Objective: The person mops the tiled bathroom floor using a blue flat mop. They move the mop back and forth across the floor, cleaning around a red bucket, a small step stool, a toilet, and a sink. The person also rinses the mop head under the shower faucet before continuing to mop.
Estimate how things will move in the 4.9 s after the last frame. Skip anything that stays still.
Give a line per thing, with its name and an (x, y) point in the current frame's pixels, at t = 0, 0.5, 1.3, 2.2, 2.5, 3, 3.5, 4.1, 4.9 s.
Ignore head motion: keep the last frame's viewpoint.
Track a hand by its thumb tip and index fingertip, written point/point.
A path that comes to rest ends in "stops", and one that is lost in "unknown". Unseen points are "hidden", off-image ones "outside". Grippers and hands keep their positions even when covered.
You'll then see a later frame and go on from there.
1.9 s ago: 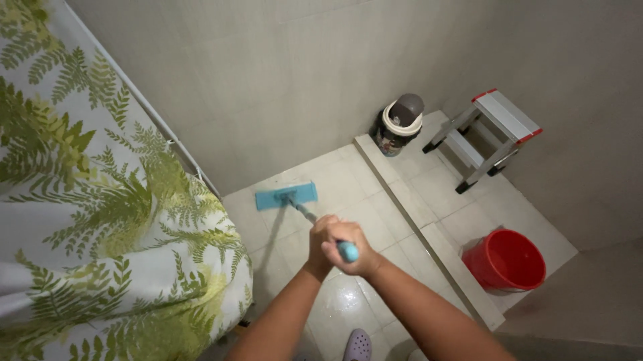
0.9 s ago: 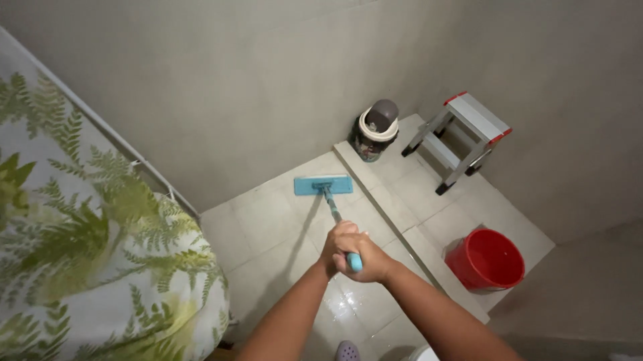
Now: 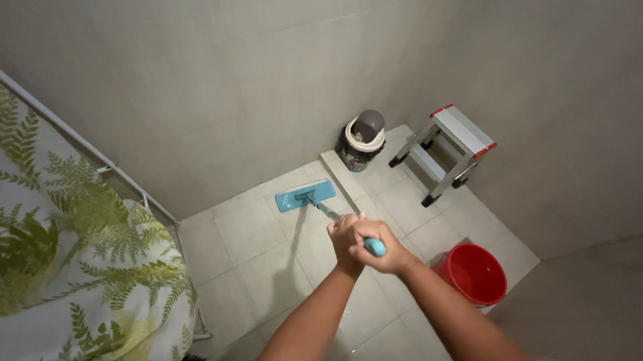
blue flat mop: (306, 197) (309, 184) (222, 317) (285, 256) (301, 205) (314, 170) (305, 145) (328, 159) (386, 226)
left hand: (363, 216)/(362, 224) (366, 220)/(365, 215) (332, 253)/(329, 246) (365, 254)/(364, 247) (365, 199)/(366, 197) (360, 135)/(361, 134) (373, 140)/(373, 134) (417, 258)/(422, 252) (413, 318)/(447, 326)
right hand: (353, 249)/(367, 246) (357, 233)/(369, 234) (284, 261)/(307, 281) (336, 259)/(350, 274) (346, 179)/(355, 194) (341, 95)/(350, 114) (353, 90)/(356, 103) (445, 179)/(424, 197) (460, 229)/(438, 243)

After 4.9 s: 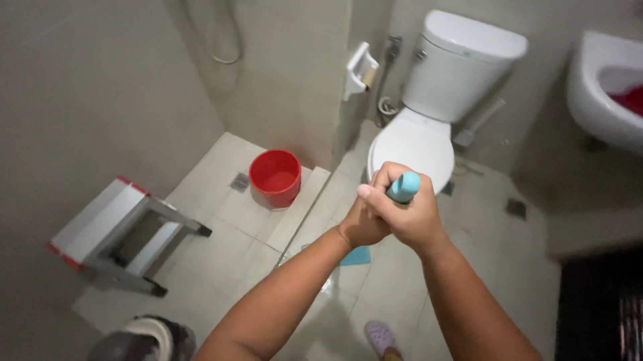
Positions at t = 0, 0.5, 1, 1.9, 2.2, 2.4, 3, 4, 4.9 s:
blue flat mop: (353, 257) (336, 321) outside (297, 203) (294, 194) (281, 204) (269, 195) (320, 170) (344, 100)
left hand: (407, 210)/(406, 186) (435, 291)/(440, 282) outside/(519, 355) (340, 263)/(342, 256) (335, 256)/(332, 250) (331, 259)/(329, 256) (316, 251)/(321, 244) (339, 222)/(343, 220) (351, 154)/(350, 153)
right hand: (363, 188)/(382, 202) (409, 243)/(413, 287) (462, 324)/outside (317, 238)/(316, 258) (309, 233)/(308, 250) (300, 234)/(301, 252) (281, 223)/(280, 243) (305, 238)/(318, 237) (320, 134)/(325, 135)

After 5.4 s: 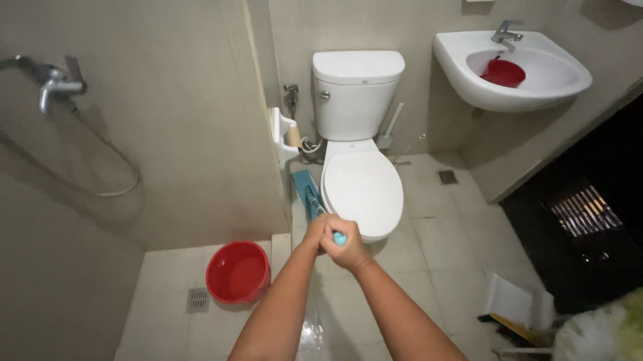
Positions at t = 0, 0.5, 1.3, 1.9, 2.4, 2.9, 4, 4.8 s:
blue flat mop: (309, 194) (351, 305) outside outside (466, 264) (481, 285) (531, 235) (576, 207)
left hand: (338, 232)/(336, 230) (397, 308)/(395, 298) outside/(476, 349) outside (476, 338)/(472, 328) (531, 357)/(524, 349) (582, 304)/(578, 292) outside
right hand: (323, 236)/(332, 238) (404, 331)/(418, 338) outside outside outside outside (621, 310)/(618, 324) outside

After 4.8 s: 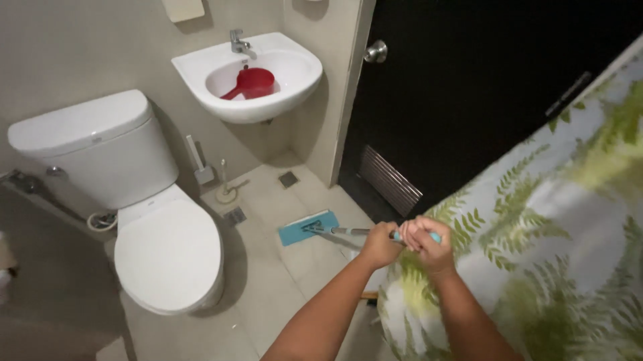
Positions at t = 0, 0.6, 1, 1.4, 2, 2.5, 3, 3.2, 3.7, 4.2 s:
blue flat mop: (310, 228) (306, 182) (349, 204) (361, 190) (360, 195) (326, 188) (289, 151) (280, 147) (276, 115) (269, 117)
left hand: (404, 246)/(398, 239) (387, 207)/(383, 200) (431, 208)/(427, 202) (428, 221)/(425, 214) (417, 224)/(411, 220) (384, 210)/(379, 209) (334, 189)/(325, 180) (323, 175)/(323, 169) (307, 137)/(319, 142) (310, 131)/(308, 134)
right hand: (410, 224)/(419, 242) (386, 182)/(391, 197) (431, 178)/(440, 198) (437, 213)/(438, 217) (416, 221)/(427, 228) (385, 203)/(391, 212) (330, 197)/(329, 195) (319, 177)/(319, 175) (301, 131)/(299, 129) (289, 126)/(291, 126)

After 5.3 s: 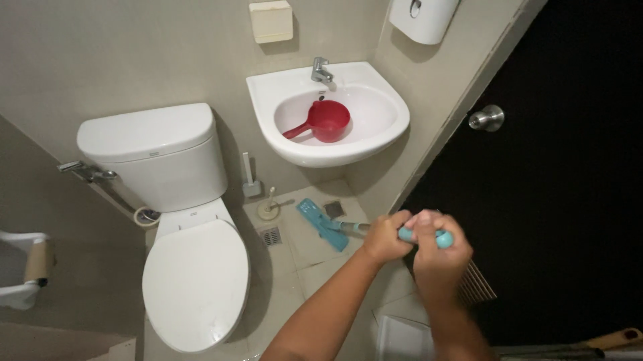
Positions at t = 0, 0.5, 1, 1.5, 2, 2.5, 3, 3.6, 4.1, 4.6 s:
blue flat mop: (325, 225) (345, 227) (339, 217) (338, 205) (336, 206) (335, 198) (319, 214) (308, 247) (317, 315) outside
left hand: (418, 232)/(410, 226) (424, 234)/(419, 224) (418, 236)/(421, 222) (386, 239)/(382, 232) (389, 250)/(383, 247) (367, 243)/(361, 239) (368, 248)/(364, 240) (374, 272)/(370, 265) (392, 321)/(387, 310) outside
right hand: (422, 216)/(416, 230) (409, 207)/(416, 218) (411, 221)/(411, 235) (369, 230)/(372, 241) (382, 232)/(382, 244) (342, 230)/(351, 243) (344, 251)/(356, 259) (354, 284)/(372, 288) (381, 343)/(396, 350) outside

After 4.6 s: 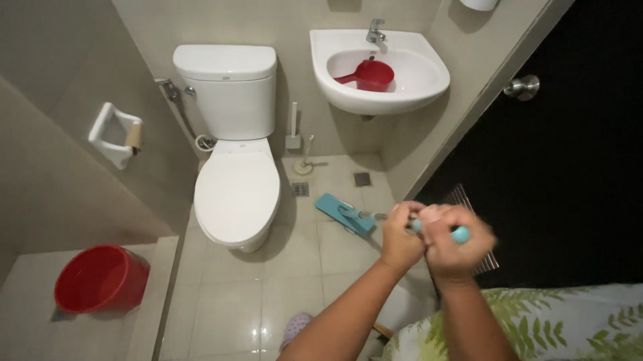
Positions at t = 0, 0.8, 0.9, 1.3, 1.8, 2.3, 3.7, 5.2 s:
blue flat mop: (347, 215) (321, 272) (304, 278) (272, 290) (285, 242) (303, 217) (310, 220) (290, 149)
left hand: (430, 222)/(422, 210) (393, 260)/(391, 255) (381, 267)/(381, 264) (352, 273)/(347, 280) (349, 252)/(345, 258) (362, 230)/(360, 233) (365, 228)/(362, 228) (339, 142)/(337, 137)
right hand: (432, 217)/(434, 229) (365, 262)/(385, 284) (355, 272)/(372, 292) (321, 277)/(333, 293) (340, 251)/(352, 268) (369, 227)/(380, 242) (352, 233)/(366, 239) (337, 92)/(347, 95)

